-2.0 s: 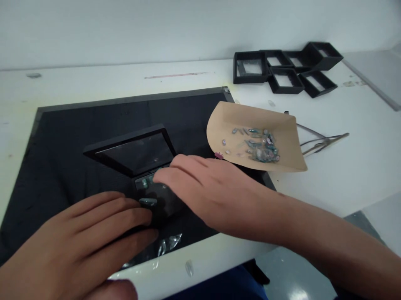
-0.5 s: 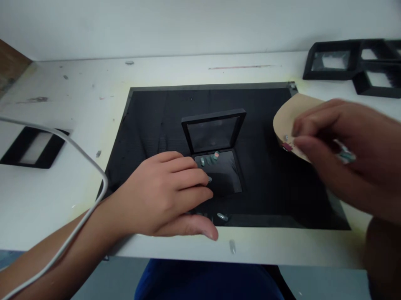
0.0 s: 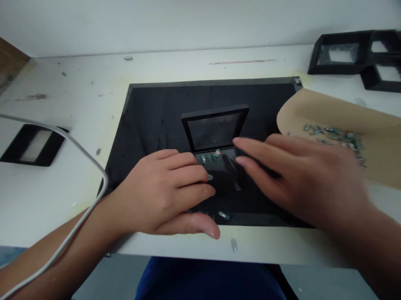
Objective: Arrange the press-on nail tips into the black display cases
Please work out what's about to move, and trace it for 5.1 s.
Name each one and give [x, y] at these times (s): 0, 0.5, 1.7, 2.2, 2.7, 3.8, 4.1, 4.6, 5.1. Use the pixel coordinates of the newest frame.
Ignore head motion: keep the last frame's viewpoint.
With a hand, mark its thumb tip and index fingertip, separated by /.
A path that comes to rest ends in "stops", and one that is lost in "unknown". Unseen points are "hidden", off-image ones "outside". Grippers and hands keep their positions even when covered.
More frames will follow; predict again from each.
narrow dark green nail tip: [211, 157] hidden hidden hidden [212, 166] [227, 183] hidden hidden hidden
left hand: [221, 237]/[210, 191] [222, 237]/[208, 192] [206, 180]/[202, 166] [205, 168]/[200, 168] [207, 172]/[201, 177] [227, 191]/[221, 198] [220, 193]/[213, 200] [213, 191]/[228, 190] [216, 197]/[186, 192]
right hand: [244, 158]/[237, 144] [231, 164]/[221, 155] [218, 178]/[211, 166] [216, 177]/[210, 168] [228, 174]/[214, 163] [226, 186]/[208, 187] [229, 187]/[213, 186] [222, 190]/[214, 191] [228, 167]/[213, 156]

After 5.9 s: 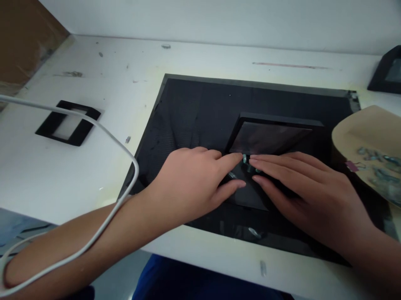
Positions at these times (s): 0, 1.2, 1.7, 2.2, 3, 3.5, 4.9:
small shiny teal nail tip: [232, 175] hidden hidden hidden hidden [242, 171] [238, 170]
narrow dark green nail tip: [244, 158] hidden hidden hidden [251, 168] stops
dark green nail tip: hidden [264, 161] hidden hidden [263, 170] [263, 169] [257, 170]
left hand: [237, 179]/[237, 155] [266, 168]/[259, 170] [282, 205]/[286, 209] [281, 193]/[274, 206] [233, 168]/[239, 165] [236, 168]/[247, 163] [208, 170]/[220, 152]
right hand: [260, 177]/[251, 165] [269, 182]/[259, 164] unknown

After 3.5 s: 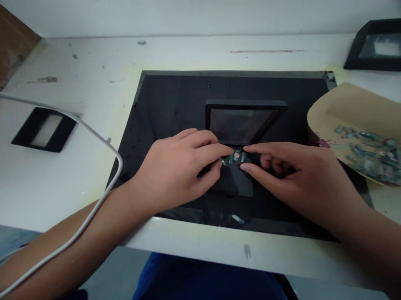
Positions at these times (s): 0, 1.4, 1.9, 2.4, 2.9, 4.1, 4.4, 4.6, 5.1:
large glossy grey-green nail tip: hidden [195, 165] [198, 163] [255, 178] [251, 176] [263, 186] [265, 189] [268, 186] [282, 194]
left hand: [216, 159]/[227, 153] [191, 164]/[201, 145] [192, 166]/[208, 148] [259, 193]/[265, 169] [262, 197]/[255, 168] unknown
right hand: [247, 164]/[244, 151] [245, 159]/[234, 157] [245, 162]/[238, 153] [268, 227]/[244, 170] [249, 207]/[238, 167] [259, 191]/[230, 176] [260, 191]/[234, 171] [261, 191]/[237, 172] [278, 206]/[239, 173]

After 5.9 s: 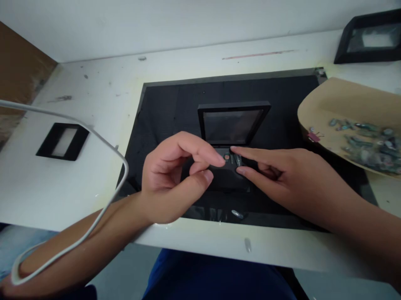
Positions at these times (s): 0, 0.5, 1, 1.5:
left hand: [220, 172]/[227, 165] [210, 154]/[226, 148] unknown
right hand: [243, 167]/[230, 150] [252, 178]/[244, 173] [373, 128]/[393, 132] [360, 134]/[364, 127]

